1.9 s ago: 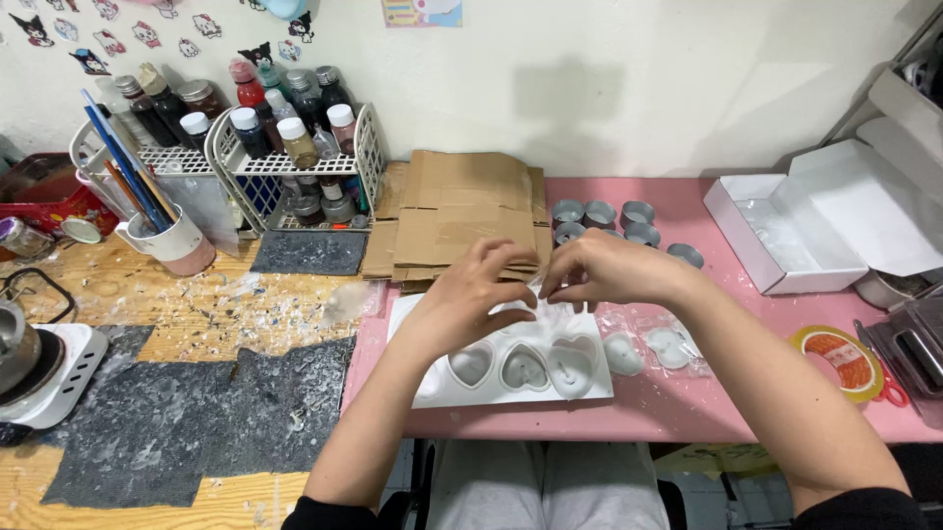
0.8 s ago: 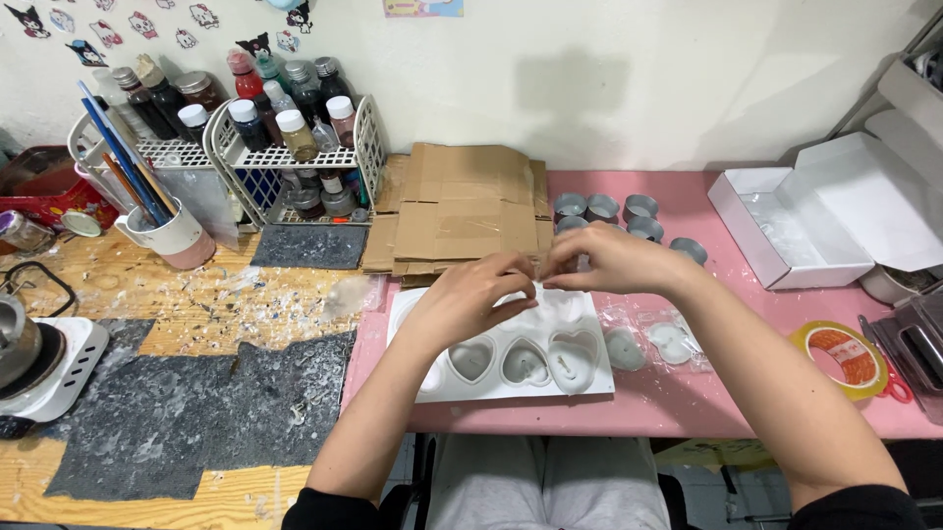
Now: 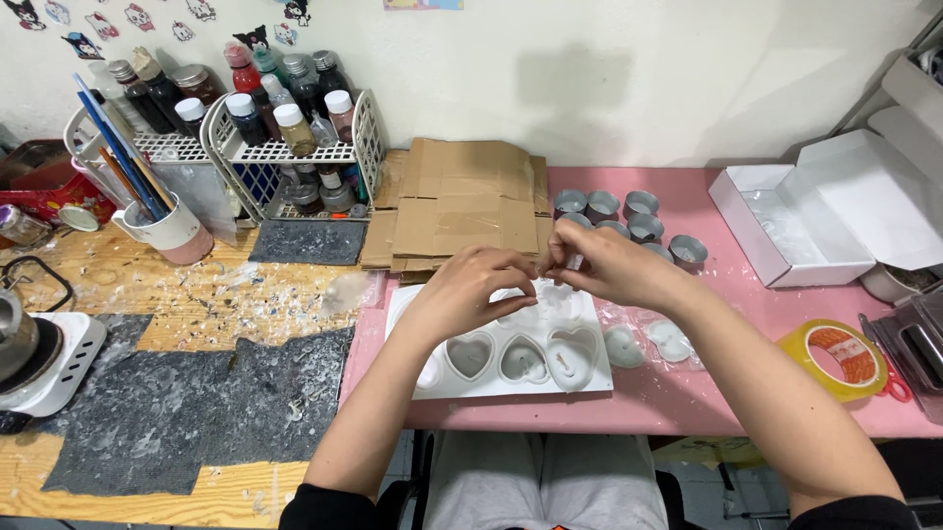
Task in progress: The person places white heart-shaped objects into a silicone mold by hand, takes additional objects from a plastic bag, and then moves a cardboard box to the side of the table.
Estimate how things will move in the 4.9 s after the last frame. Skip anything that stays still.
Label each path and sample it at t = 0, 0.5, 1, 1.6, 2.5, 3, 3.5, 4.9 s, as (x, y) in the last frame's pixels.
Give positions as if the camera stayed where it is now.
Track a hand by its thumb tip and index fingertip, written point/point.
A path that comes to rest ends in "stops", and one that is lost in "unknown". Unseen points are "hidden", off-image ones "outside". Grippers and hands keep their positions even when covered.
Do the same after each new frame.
pale gray heart candle: (569, 361) (569, 361) (574, 359) (555, 269) (542, 292) (542, 293) (540, 282) (537, 294)
small clear plastic bag: (557, 305) (555, 296) (555, 293) (550, 302) (542, 312) stops
left hand: (530, 304)/(526, 295) (525, 303)/(521, 294) (525, 310)/(525, 300) (528, 318)/(528, 310) (526, 322)/(527, 310) (527, 330)/(531, 317) (527, 313)/(527, 302) (526, 322)/(529, 309)
right hand: (555, 273)/(562, 255) (570, 270)/(581, 241) (583, 382)/(586, 340) (588, 274)/(591, 264) (554, 279)/(556, 275) (556, 279)/(559, 274) (553, 275)/(557, 270) (554, 286)/(563, 280)

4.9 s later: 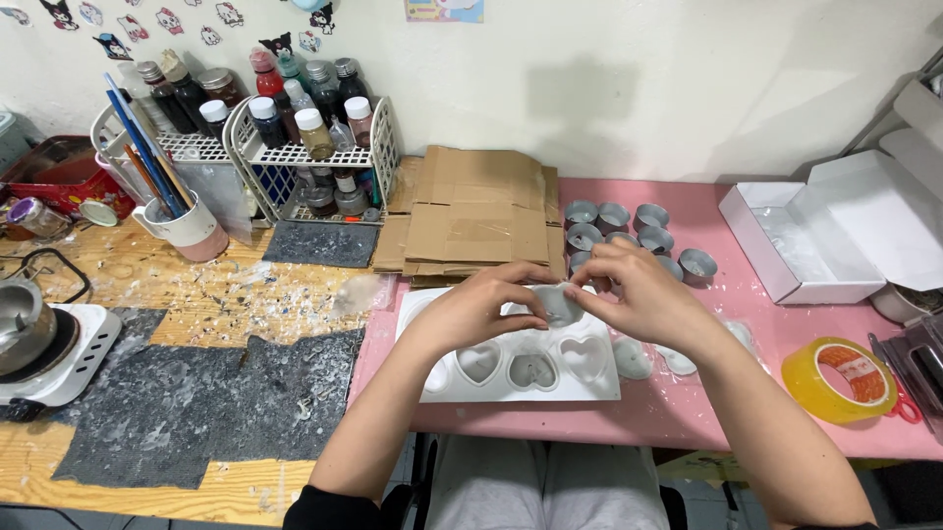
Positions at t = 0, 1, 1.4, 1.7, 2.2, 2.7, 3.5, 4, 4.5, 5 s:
pale gray heart candle: (554, 305) (553, 312) (553, 320) (550, 327) (540, 329) (537, 318) (546, 313) (553, 302) stops
small clear plastic bag: (553, 319) (553, 322) (553, 326) (550, 330) (542, 332) (540, 318) (546, 310) (553, 301) stops
left hand: (541, 332)/(543, 319) (535, 337)/(538, 327) (536, 339)/(541, 332) (536, 346)/(540, 336) (539, 342)/(542, 332) (547, 320)/(549, 307) (538, 286)/(545, 279) (538, 283)/(542, 274) (537, 285)/(532, 278) (532, 275)/(540, 262)
right hand: (569, 297)/(578, 292) (555, 314)/(557, 299) (556, 319)/(554, 306) (547, 327)/(542, 315) (552, 323)/(545, 312) (573, 336)/(558, 310) (572, 310)/(563, 303) (591, 283)/(586, 274) (574, 299)/(576, 294) (584, 279)/(578, 265)

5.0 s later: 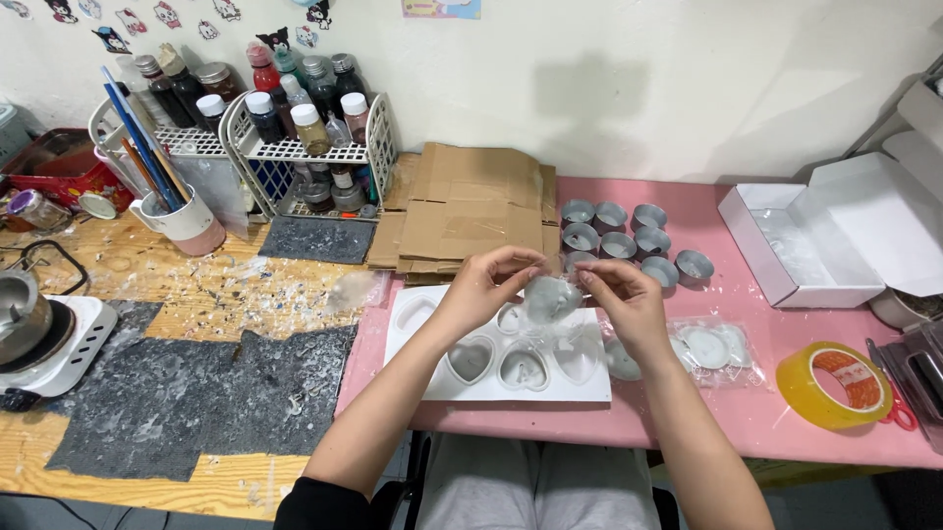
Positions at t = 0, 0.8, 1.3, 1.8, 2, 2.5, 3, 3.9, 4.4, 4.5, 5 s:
pale gray heart candle: (550, 299) (549, 303) (553, 303) (619, 324) (707, 328) (663, 331) (655, 335) (639, 342) (646, 340) (652, 340) (631, 348)
small clear plastic bag: (551, 296) (551, 301) (555, 301) (619, 324) (707, 328) (663, 331) (658, 341) (639, 342) (646, 340) (653, 338) (636, 344)
left hand: (534, 273)/(543, 261) (542, 279)/(550, 272) (541, 284)/(549, 271) (563, 295)/(569, 273) (563, 299)/(569, 280) (571, 324)/(575, 305) (621, 360)/(622, 332) (628, 325)/(642, 316) (644, 328)/(650, 317) (649, 332)/(655, 313) (646, 319)/(651, 316)
right hand: (587, 278)/(581, 265) (582, 290)/(584, 274) (585, 287)/(583, 262) (644, 315)/(644, 302) (734, 327)/(742, 310) (681, 328)/(695, 299) (665, 323)/(669, 310) (693, 335)/(684, 325) (685, 337)/(691, 316) (688, 338)/(700, 322) (663, 353)/(673, 327)

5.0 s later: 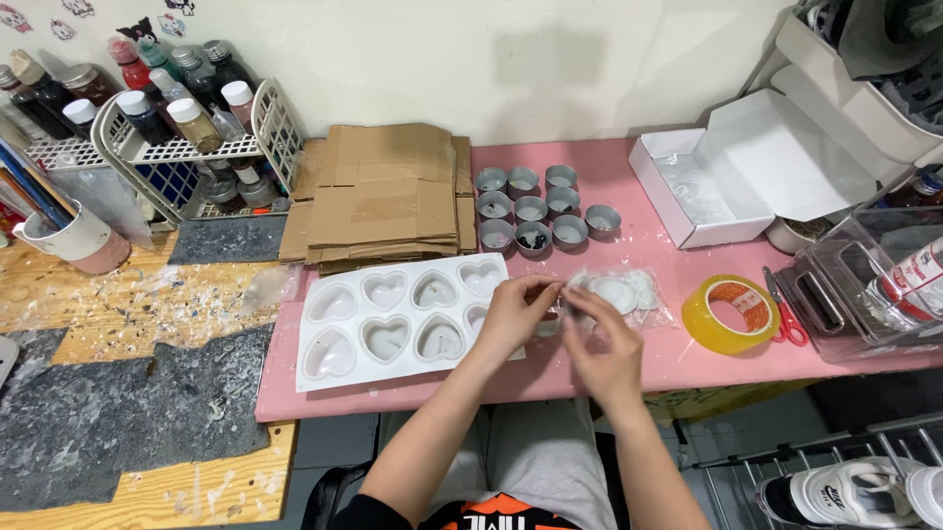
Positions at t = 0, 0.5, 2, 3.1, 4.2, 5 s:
pale gray heart candle: (551, 317) (564, 304) stops
small clear plastic bag: hidden hidden (693, 192) (568, 309) (572, 319) (572, 319)
left hand: (556, 287)/(563, 283) (548, 279)/(546, 276) (527, 360)/(534, 342) (389, 372)/(389, 354) (385, 353)/(377, 334) (363, 350)/(356, 334)
right hand: (570, 318)/(576, 292) (584, 277)/(580, 263) (701, 218)/(700, 206) (575, 323)/(567, 302) (391, 349)/(393, 314) (391, 346)/(386, 312)

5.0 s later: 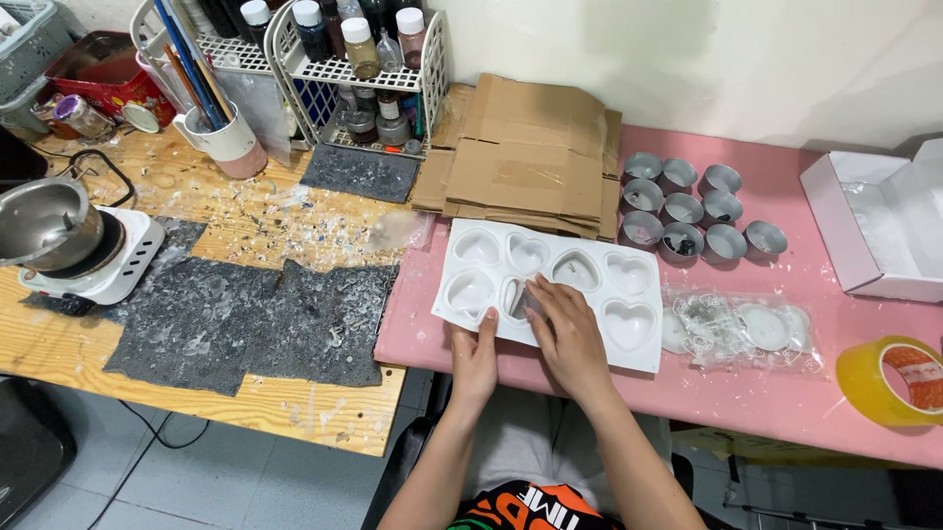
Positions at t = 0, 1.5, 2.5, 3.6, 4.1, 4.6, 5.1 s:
pale gray heart candle: (523, 299) (598, 315) (641, 319) (623, 313) stops
small clear plastic bag: (728, 342) (728, 342) (730, 336) (639, 251) (644, 257) (651, 267) (659, 269)
left hand: (490, 312)/(480, 294) (589, 328)/(584, 299) (661, 314)/(663, 273) (639, 237)/(649, 233) (644, 248)/(651, 232) (647, 255)/(652, 228) (664, 273)/(677, 233)
right hand: (528, 317)/(530, 282) (627, 319)/(617, 318) (714, 346)/(724, 339) (681, 260)/(666, 232) (661, 264)/(677, 224) (702, 241)/(690, 233) (698, 246)/(706, 236)

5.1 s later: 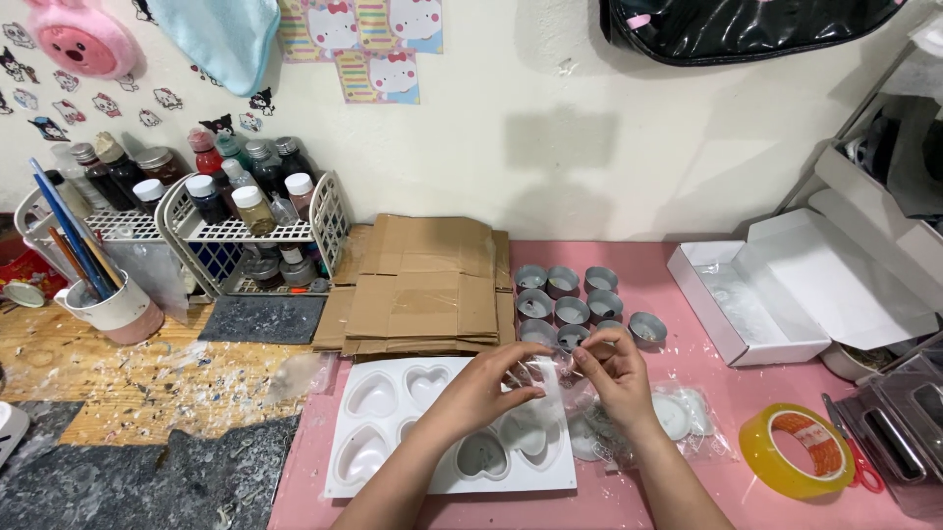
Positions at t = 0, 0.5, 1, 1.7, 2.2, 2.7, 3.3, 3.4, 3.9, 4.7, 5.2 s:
small clear plastic bag: (544, 390) (542, 404) (528, 420) (522, 420) (520, 421) (523, 418) (520, 415) (519, 415) (522, 412) (522, 405) (501, 408)
left hand: (544, 396)/(548, 355) (533, 393)/(531, 380) (515, 393)/(523, 379) (518, 410)/(509, 392) (512, 398)/(501, 375) (517, 400)/(515, 374) (511, 400)/(501, 389) (510, 405)/(502, 395) (509, 405)/(509, 396) (510, 404)/(501, 390) (496, 393)/(482, 381)
right hand: (582, 356)/(587, 345) (574, 372)/(573, 364) (558, 391)/(538, 388) (549, 401)/(530, 390) (548, 412)/(522, 386) (544, 407)/(533, 380) (538, 392)/(522, 377) (538, 392)/(521, 378) (537, 389)/(519, 375) (526, 363)/(511, 349) (530, 434)/(527, 402)

